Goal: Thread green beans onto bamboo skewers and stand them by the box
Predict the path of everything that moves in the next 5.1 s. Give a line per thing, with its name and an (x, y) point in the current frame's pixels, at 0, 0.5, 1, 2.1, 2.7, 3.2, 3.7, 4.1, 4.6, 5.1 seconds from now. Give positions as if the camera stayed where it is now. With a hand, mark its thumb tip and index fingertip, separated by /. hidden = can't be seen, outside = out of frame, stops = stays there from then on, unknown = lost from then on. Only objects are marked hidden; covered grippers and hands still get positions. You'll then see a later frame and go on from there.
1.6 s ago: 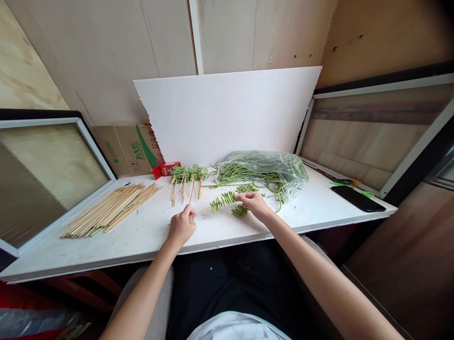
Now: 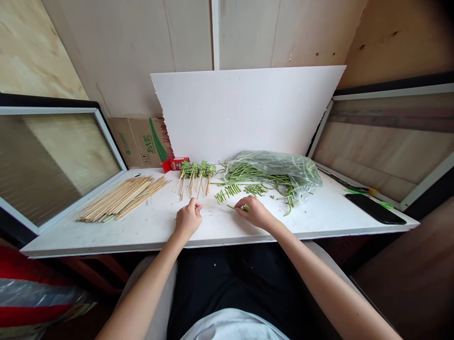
bamboo skewer threaded with green beans: (221, 195) (224, 203) (227, 205) (228, 205) (229, 206) (230, 206) (229, 206) (225, 203) stops
cut green bean piece: (233, 208) (237, 203) (238, 204) (238, 205) (238, 203) (238, 203) (245, 199) hidden hidden hidden
left hand: (198, 208)/(199, 208) (200, 212)/(203, 211) (203, 214)/(207, 212) (205, 214)/(209, 213) (206, 214)/(209, 213) (205, 215)/(209, 214) (205, 214)/(208, 213) (202, 212)/(204, 212) stops
right hand: (237, 209)/(235, 210) (236, 201)/(234, 203) (236, 204)/(233, 206) (236, 206)/(236, 207) (240, 202)/(234, 202) (239, 203)/(234, 202) (249, 195)/(244, 194) (263, 206)/(259, 205) (265, 205)/(259, 201) (261, 200)/(264, 201)

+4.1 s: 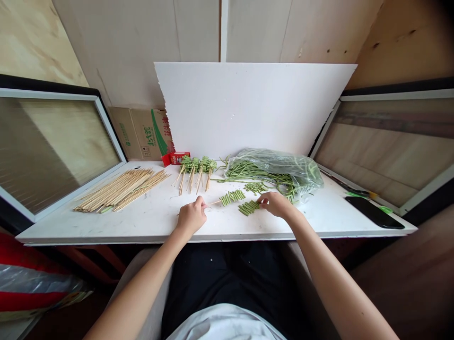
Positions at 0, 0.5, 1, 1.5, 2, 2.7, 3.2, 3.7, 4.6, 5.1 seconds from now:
cut green bean piece: hidden (261, 202) (260, 201) (262, 203) (257, 193) (252, 192) (250, 194) (251, 199) (253, 201) (254, 201)
right hand: (263, 205)/(258, 203) (265, 204)/(259, 199) (261, 198)/(264, 200) (262, 204)/(264, 205) (257, 196)/(258, 196) (253, 192)/(251, 194) (252, 193)/(250, 196) (254, 197)/(252, 202) (254, 201)/(256, 207) (255, 200)/(257, 207)

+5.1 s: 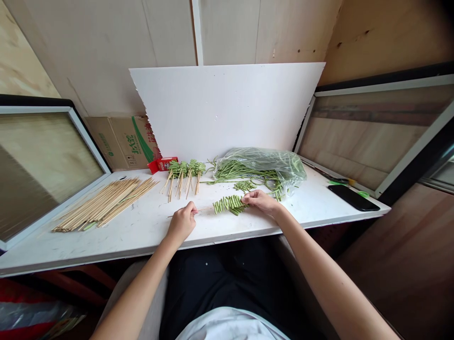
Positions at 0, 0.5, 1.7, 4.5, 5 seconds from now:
bamboo skewer threaded with green beans: (219, 206) (219, 206) (224, 201) (166, 172) (166, 172)
left hand: (191, 213)/(196, 214) (192, 213)/(196, 215) (195, 209)/(198, 212) (150, 192)/(152, 193) (149, 192)/(152, 193)
right hand: (242, 199)/(246, 205) (243, 201)/(248, 206) (249, 185)/(244, 187) unknown

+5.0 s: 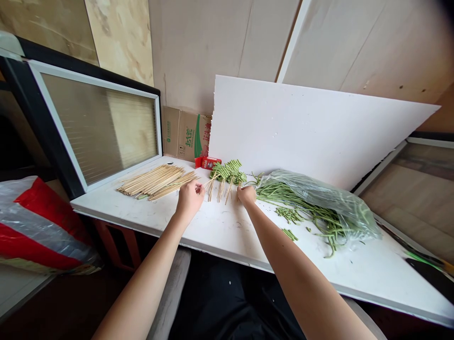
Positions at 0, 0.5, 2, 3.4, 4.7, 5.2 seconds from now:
left hand: (202, 188)/(203, 189) (203, 188)/(204, 189) (203, 187)/(203, 189) (199, 189)/(202, 189) (211, 178)/(210, 174) unknown

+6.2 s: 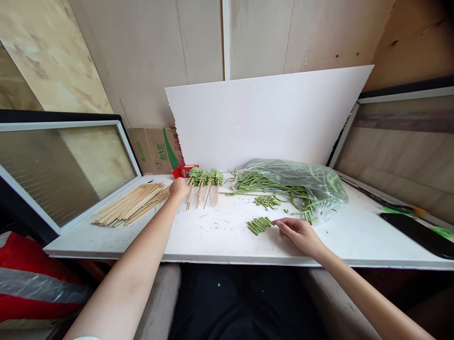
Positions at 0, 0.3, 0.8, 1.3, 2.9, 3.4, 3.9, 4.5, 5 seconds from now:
bare bamboo skewer: hidden hidden hidden hidden hidden (174, 201) (218, 204) (186, 181) (197, 169)
cut green bean piece: hidden hidden hidden (270, 222) (270, 222) (271, 215) (263, 212) hidden hidden
left hand: (191, 187)/(185, 187) (187, 187)/(185, 185) (183, 181)/(179, 189) (143, 214)/(142, 216) unknown
right hand: (276, 221)/(275, 230) (277, 221)/(274, 229) (285, 217)/(286, 233) (285, 214)/(289, 230) (274, 222)/(273, 223) (278, 218)/(276, 218) (268, 212)/(263, 211) (225, 185)/(224, 190) (208, 177)/(207, 179)

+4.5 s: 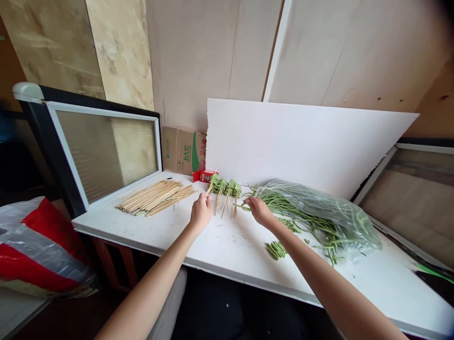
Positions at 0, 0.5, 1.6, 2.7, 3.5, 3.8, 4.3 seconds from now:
bare bamboo skewer: (211, 187) (220, 178) (220, 188) (222, 184) (223, 196) (237, 217) (246, 224)
left hand: (210, 199)/(210, 199) (222, 188)/(219, 186) (220, 192)/(219, 193) (222, 192)/(218, 193) (220, 199)/(220, 207) (230, 221)/(232, 228) (232, 229)/(233, 235)
right hand: (247, 200)/(245, 205) (229, 187)/(227, 189) (228, 189)/(226, 191) (230, 184)/(229, 185) (275, 212)/(272, 216) (288, 224)/(287, 217) (292, 231)/(285, 229)

